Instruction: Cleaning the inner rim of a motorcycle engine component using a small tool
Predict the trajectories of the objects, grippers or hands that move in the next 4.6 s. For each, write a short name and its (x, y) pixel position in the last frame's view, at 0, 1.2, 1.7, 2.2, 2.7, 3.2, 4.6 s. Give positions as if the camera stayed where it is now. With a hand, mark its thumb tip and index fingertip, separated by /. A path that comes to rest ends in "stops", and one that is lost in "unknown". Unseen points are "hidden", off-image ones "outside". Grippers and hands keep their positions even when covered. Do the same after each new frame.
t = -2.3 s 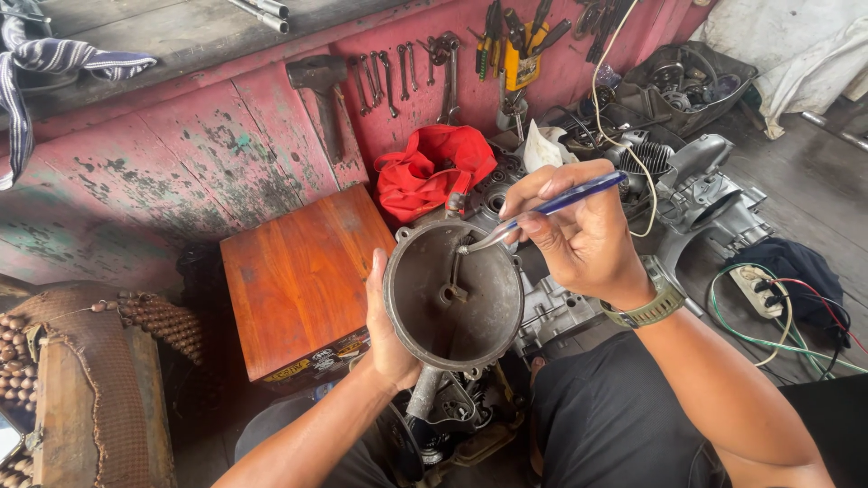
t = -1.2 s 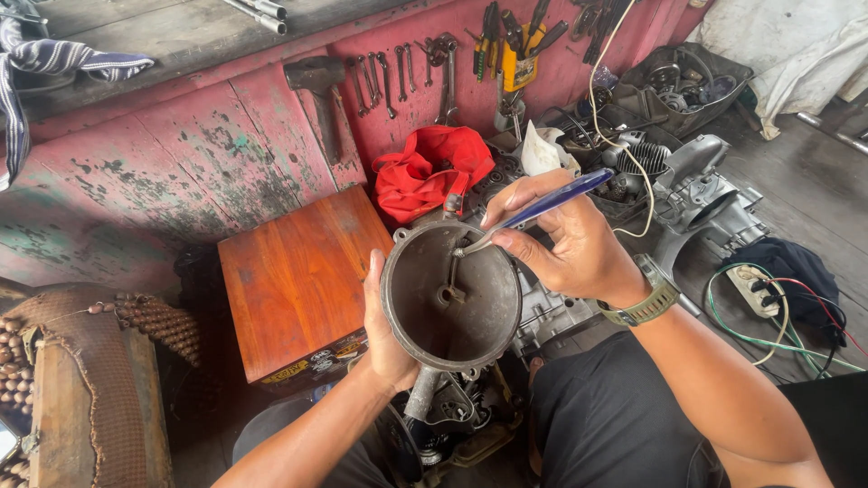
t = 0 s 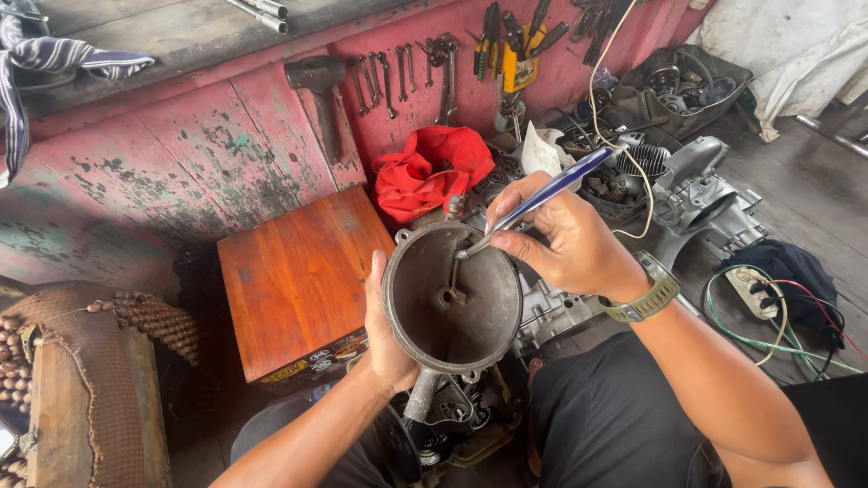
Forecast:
round gray metal engine cover: (453, 297) (451, 296) (453, 298) (449, 297) (451, 297) (452, 301) (441, 279)
blue and white toothbrush: (534, 201) (537, 197) (543, 200) (536, 202) (539, 203) (538, 212) (641, 228)
left hand: (373, 251)/(457, 238) (372, 248)/(456, 235) (373, 250)/(456, 241) (363, 249)/(448, 238) (367, 251)/(452, 240) (370, 256)/(450, 242) (352, 249)/(433, 225)
right hand: (497, 237)/(505, 212) (500, 229)/(505, 210) (504, 231)/(506, 213) (496, 236)/(490, 219) (493, 241)/(486, 231) (495, 244)/(487, 239) (550, 185)/(562, 178)

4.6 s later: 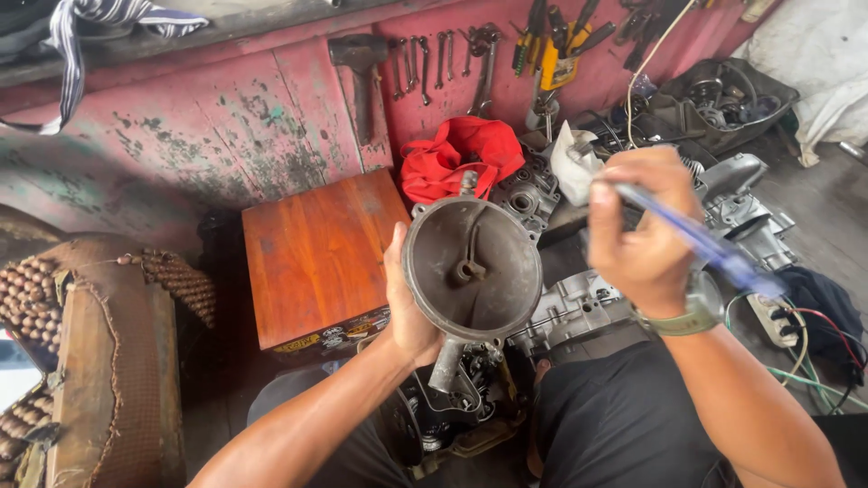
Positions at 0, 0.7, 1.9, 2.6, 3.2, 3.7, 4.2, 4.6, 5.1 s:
round gray metal engine cover: (472, 268) (485, 280) (487, 281) (487, 279) (487, 283) (482, 278) (482, 282) stops
blue and white toothbrush: (692, 236) (569, 225) (567, 232) (563, 240) (562, 240) (611, 210) (558, 227) stops
left hand: (389, 229)/(468, 214) (415, 232)/(491, 220) (421, 234)/(503, 229) (423, 236)/(502, 226) (417, 241)/(504, 231) (419, 240)/(495, 237) (406, 237)/(489, 222) stops
right hand: (601, 184)/(613, 178) (508, 242)/(507, 231) (507, 236)/(511, 232) (504, 236)/(508, 233) (505, 238)/(508, 235) (541, 208)/(542, 205) (503, 243)/(505, 234) stops

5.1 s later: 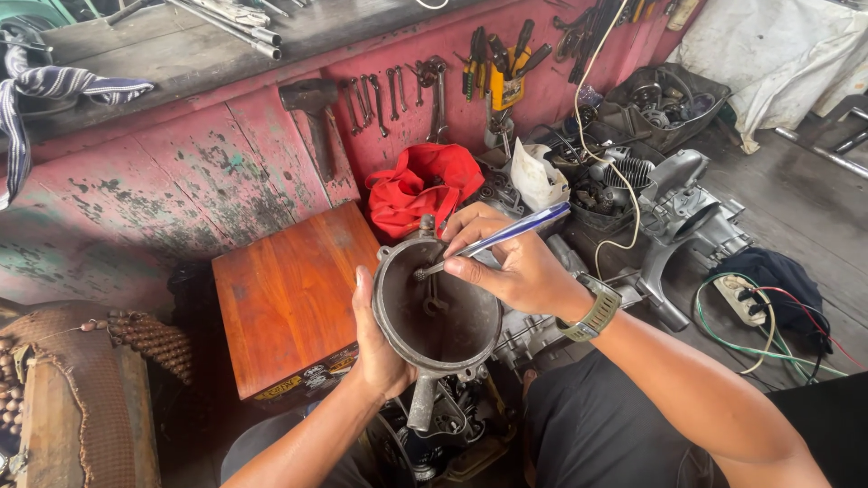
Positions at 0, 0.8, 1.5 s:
right hand: (449, 265)/(452, 255) (449, 261)/(451, 253) (457, 248)/(459, 245)

